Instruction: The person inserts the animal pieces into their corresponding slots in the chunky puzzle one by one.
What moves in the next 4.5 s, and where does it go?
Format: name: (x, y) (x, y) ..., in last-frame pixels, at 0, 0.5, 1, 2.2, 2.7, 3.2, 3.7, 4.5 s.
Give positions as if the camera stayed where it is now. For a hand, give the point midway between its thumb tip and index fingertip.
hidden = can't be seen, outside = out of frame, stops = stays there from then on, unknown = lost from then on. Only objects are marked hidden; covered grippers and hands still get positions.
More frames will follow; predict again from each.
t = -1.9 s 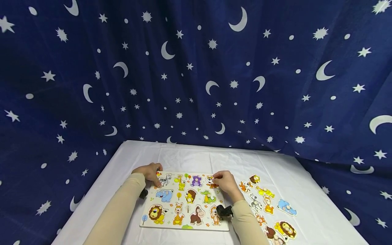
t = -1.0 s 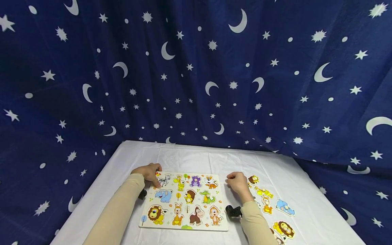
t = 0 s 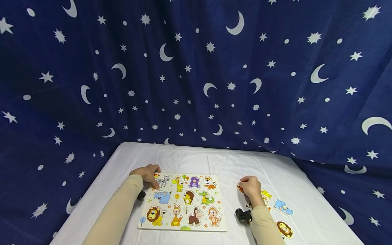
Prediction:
orange tiger puzzle piece: (241, 188) (241, 186) (241, 187) (235, 186) (233, 186) (231, 185) (230, 184) (225, 183)
right hand: (246, 184) (247, 187) (249, 188) (242, 186) (238, 186) (237, 185) (235, 185) (231, 184)

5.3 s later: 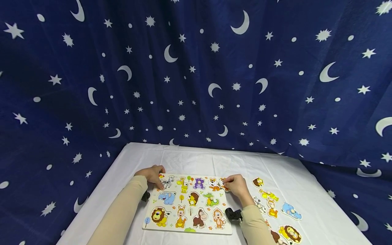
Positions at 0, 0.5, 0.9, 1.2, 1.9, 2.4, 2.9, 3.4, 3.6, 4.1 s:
orange tiger puzzle piece: (225, 184) (220, 183) (217, 183) (216, 183) stops
right hand: (230, 186) (226, 186) (223, 186) (221, 186) (218, 186) stops

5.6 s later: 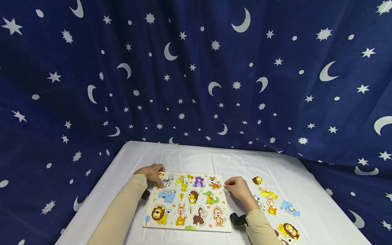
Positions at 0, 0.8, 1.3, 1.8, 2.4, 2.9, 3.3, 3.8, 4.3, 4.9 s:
black and white zebra puzzle piece: (260, 203) (260, 203) (260, 203) (260, 203) (256, 205) (256, 205) (253, 203) (249, 200) (244, 198) (238, 195)
right hand: (230, 188) (244, 197) (254, 197) (261, 203) (262, 209) (261, 208) (260, 207) (255, 204) (249, 201) (243, 197)

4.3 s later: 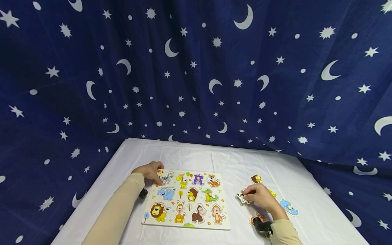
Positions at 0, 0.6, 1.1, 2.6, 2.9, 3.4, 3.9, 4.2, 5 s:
black and white zebra puzzle piece: (243, 197) (237, 194) (231, 189) (213, 184) (208, 184) (203, 183) (197, 182) (194, 181) (188, 181)
right hand: (248, 200) (242, 195) (235, 191) (217, 186) (213, 185) (209, 184) (203, 183) (200, 182) (192, 181)

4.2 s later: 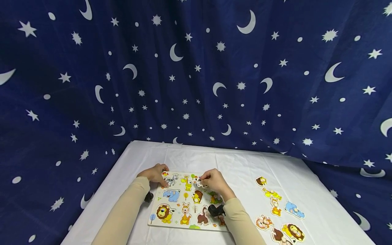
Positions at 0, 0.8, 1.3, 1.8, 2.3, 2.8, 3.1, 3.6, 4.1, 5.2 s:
black and white zebra puzzle piece: (198, 182) (192, 182) (188, 180) (182, 180) (179, 179) (176, 179) (174, 179) (171, 179) (169, 180) (168, 180)
right hand: (204, 184) (197, 183) (194, 180) (188, 180) (185, 180) (182, 180) (180, 179) (176, 180) (173, 181) (171, 182)

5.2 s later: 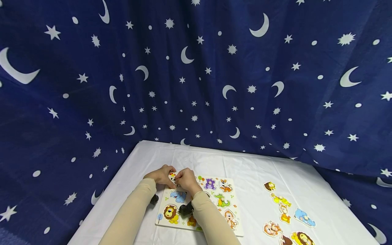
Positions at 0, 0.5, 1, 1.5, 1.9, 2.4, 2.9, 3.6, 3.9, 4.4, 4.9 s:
right hand: (179, 183) (179, 184) (179, 183) (186, 179) (192, 180) (210, 183) (242, 185) (277, 184) (274, 189) stops

